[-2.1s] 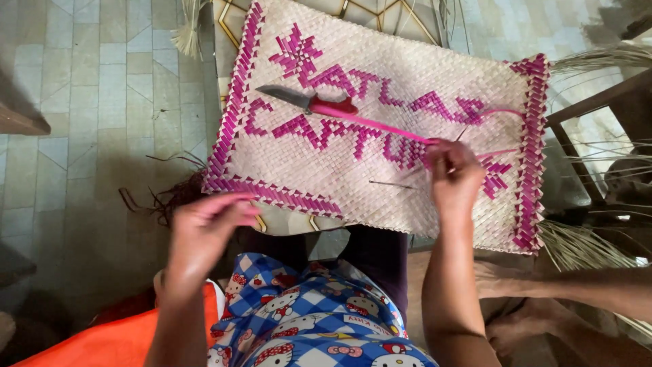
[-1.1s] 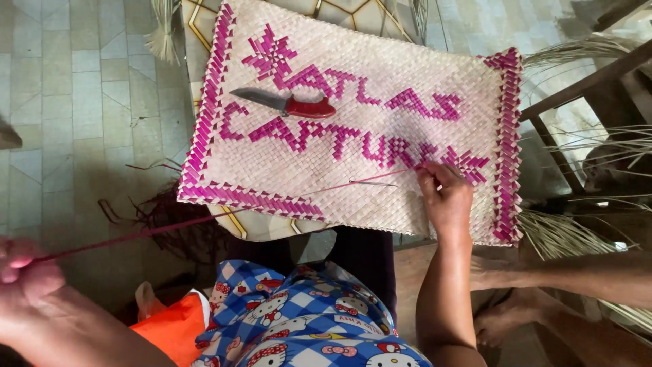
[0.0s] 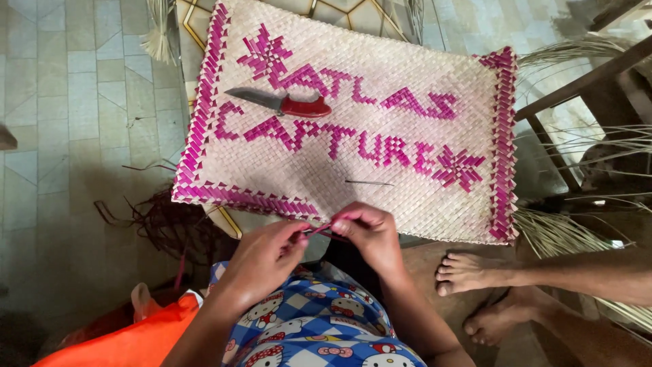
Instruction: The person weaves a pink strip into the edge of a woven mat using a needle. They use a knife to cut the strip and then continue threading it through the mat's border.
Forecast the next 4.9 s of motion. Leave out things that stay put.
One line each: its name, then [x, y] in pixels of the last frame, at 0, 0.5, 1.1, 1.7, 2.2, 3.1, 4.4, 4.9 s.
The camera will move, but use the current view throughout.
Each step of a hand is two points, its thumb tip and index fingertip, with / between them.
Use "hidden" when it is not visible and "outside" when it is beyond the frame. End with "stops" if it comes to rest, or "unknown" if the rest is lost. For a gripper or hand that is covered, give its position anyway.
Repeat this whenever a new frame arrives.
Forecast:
long thin pink strip: [314, 230] [244, 210] [243, 211] [244, 211] [245, 210] [242, 209] [245, 210] [250, 217]
left hand: [301, 245]/[309, 233] [325, 229]/[331, 222] [331, 231]/[332, 229] [337, 236]/[338, 231] [337, 235]/[336, 229] [334, 236]/[337, 234] [333, 250]/[335, 247] [343, 246]/[344, 243]
right hand: [335, 223]/[334, 220] [331, 225]/[331, 234] [338, 227]/[339, 235] [342, 231]/[342, 237] [337, 238]/[342, 231] [339, 237]/[340, 234] [343, 248]/[344, 246] [346, 251]/[346, 249]

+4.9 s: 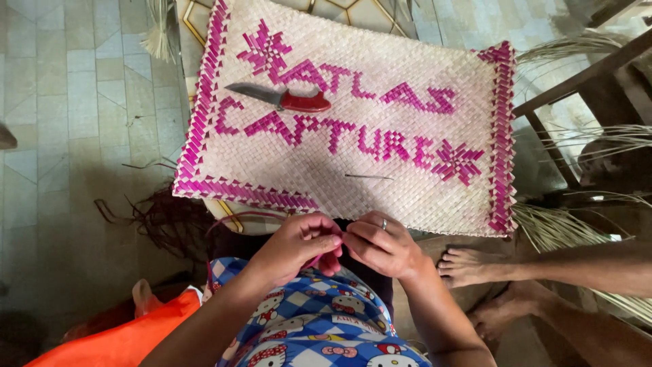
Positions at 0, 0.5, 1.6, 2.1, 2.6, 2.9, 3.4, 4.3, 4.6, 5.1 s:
long thin pink strip: [250, 213] [250, 217] [248, 214] [248, 210] [252, 224] [253, 222] [258, 221] [260, 224] [260, 224] [258, 241]
right hand: [345, 246]/[345, 245] [347, 243]/[346, 239] [347, 235]/[351, 232] [348, 235]/[352, 233] [352, 244]/[353, 242] [351, 243]/[349, 244] [353, 240]/[358, 239] [359, 246]/[356, 245] [355, 246]/[355, 246] [347, 243]/[347, 236]

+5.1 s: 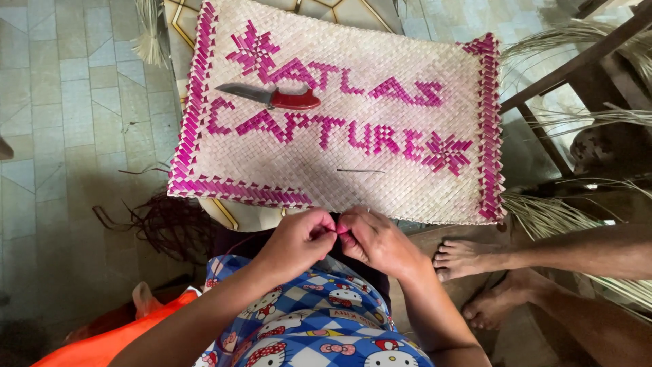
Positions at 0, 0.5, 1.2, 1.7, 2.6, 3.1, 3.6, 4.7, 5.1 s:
long thin pink strip: [253, 236] [248, 244] [248, 230] [247, 233] [249, 224] [235, 242] [233, 239] stops
metal weaving needle: [361, 170] [361, 170] [361, 170] [361, 170] [361, 170] [361, 170] [361, 170] [346, 212] [341, 214]
left hand: [337, 238]/[335, 237] [331, 234]/[332, 234] [333, 234]/[337, 240] [337, 244]/[338, 246] [323, 229]/[328, 228] [320, 224]/[319, 228] [320, 221]/[330, 211] [320, 207]/[325, 204] [325, 211]/[328, 206]

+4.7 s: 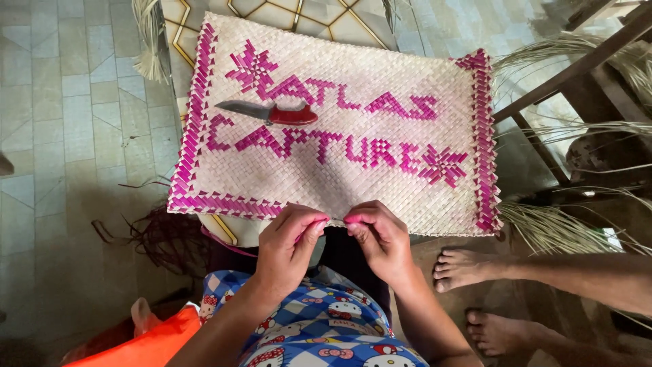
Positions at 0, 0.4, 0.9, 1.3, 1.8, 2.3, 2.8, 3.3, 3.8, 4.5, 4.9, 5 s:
left hand: [319, 221]/[324, 217] [324, 224]/[327, 219] [323, 228]/[326, 222] [323, 228]/[325, 222] [332, 233]/[333, 233] [332, 235]/[339, 235] [338, 240]/[335, 236] [332, 239]/[337, 233] [334, 243]/[338, 233] [334, 248]/[339, 244] [335, 246]/[342, 246] [339, 244]/[345, 239]
right hand: [346, 223]/[344, 221] [345, 226]/[342, 224] [347, 226]/[342, 225] [346, 227]/[341, 227] [346, 229]/[339, 231] [350, 227]/[344, 223] [339, 240]/[342, 236] [364, 237]/[357, 227] [351, 241]/[345, 238] [359, 243]/[348, 243] [356, 241]/[347, 240] [356, 238]/[349, 236]

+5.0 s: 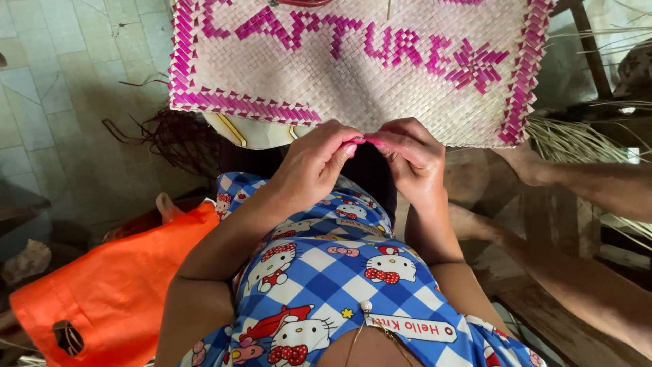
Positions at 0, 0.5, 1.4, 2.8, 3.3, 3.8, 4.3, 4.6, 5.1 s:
left hand: [355, 144]/[362, 140] [356, 132]/[352, 99] [276, 179]/[276, 180] [277, 167]/[273, 170] [277, 169]/[273, 171] [288, 149]/[285, 154] [313, 111]/[311, 114] [309, 115]/[308, 120] [337, 202]/[336, 212]
right hand: [375, 139]/[367, 137] [372, 137]/[365, 128] [397, 165]/[389, 162] [376, 183]/[368, 180] [369, 190]/[362, 185] [373, 200]/[363, 195] [368, 219]/[357, 218] [367, 204]/[361, 201] [340, 199]/[345, 193]

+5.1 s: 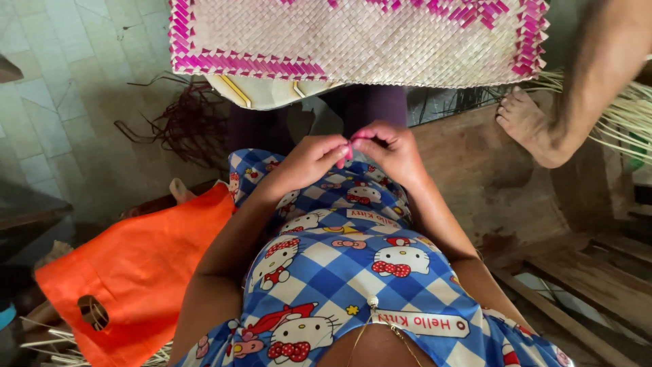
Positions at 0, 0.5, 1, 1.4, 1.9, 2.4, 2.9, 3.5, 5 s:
left hand: [347, 149]/[347, 160] [345, 149]/[355, 147] [349, 151]/[360, 146] [332, 120]/[344, 120] [350, 80]/[353, 73] [354, 90]/[351, 86] [357, 60]/[363, 57] [343, 34]/[349, 44] [356, 49]/[356, 42]
right hand: [350, 144]/[355, 137] [353, 148]/[358, 152] [361, 147]/[363, 150] [364, 110]/[370, 97] [364, 76]/[365, 66] [352, 90]/[358, 91] [390, 54]/[381, 42] [366, 34]/[362, 27] [377, 46]/[374, 45]

